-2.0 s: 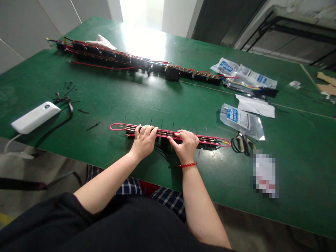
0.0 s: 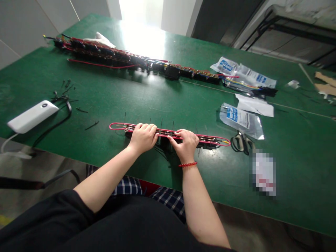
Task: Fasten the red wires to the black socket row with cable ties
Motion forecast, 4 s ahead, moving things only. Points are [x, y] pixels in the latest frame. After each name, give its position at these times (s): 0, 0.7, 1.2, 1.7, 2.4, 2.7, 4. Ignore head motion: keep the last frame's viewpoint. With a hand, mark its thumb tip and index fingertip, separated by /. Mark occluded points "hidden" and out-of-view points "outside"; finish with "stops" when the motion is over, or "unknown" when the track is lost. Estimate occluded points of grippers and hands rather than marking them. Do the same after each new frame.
right hand: [169, 135]/[175, 136] [170, 136]/[175, 132] [171, 138]/[174, 130] [171, 138]/[174, 130] [179, 135]/[186, 125] [179, 135]/[183, 131] [198, 144]/[196, 147]

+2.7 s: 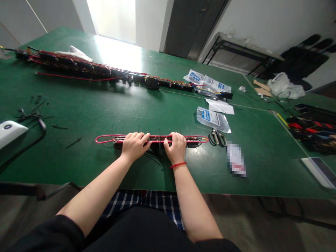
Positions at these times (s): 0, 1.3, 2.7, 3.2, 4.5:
right hand: [166, 139]/[169, 135] [183, 144]/[182, 147] [166, 158]/[164, 155] [163, 160]/[162, 155] [161, 164]/[160, 166]

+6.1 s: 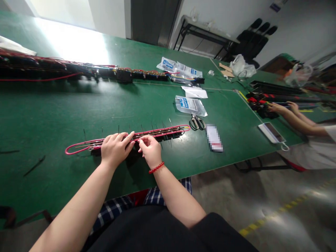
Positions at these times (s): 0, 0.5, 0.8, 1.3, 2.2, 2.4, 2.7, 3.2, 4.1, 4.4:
black cable tie: [138, 141] [139, 140] [133, 140] [132, 138] [133, 137] [133, 135] [136, 129] [134, 128] [133, 130] [133, 131]
right hand: [138, 139]/[139, 140] [141, 139]/[140, 139] [135, 139]/[134, 139] [134, 138]/[133, 138] [131, 136]/[133, 136] [135, 134]/[137, 134] [139, 124]/[141, 123] [135, 125]/[135, 124] [134, 127]/[133, 127] [133, 128]/[132, 128]

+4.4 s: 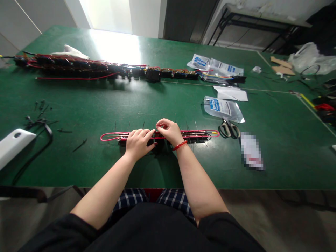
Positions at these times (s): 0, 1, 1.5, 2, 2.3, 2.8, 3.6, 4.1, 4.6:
left hand: [155, 142]/[155, 130] [153, 140]/[154, 130] [151, 139]/[155, 130] [151, 138]/[153, 138] stops

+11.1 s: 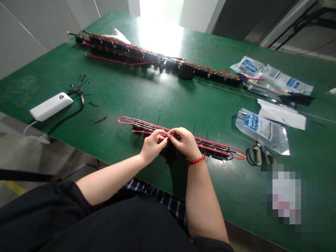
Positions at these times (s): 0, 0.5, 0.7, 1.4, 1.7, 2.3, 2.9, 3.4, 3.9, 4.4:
right hand: [169, 135]/[168, 136] [170, 135]/[169, 137] [170, 135]/[169, 137] [172, 138]/[169, 139] [174, 138]/[171, 139] [167, 141]/[164, 141] [168, 143]/[165, 144] stops

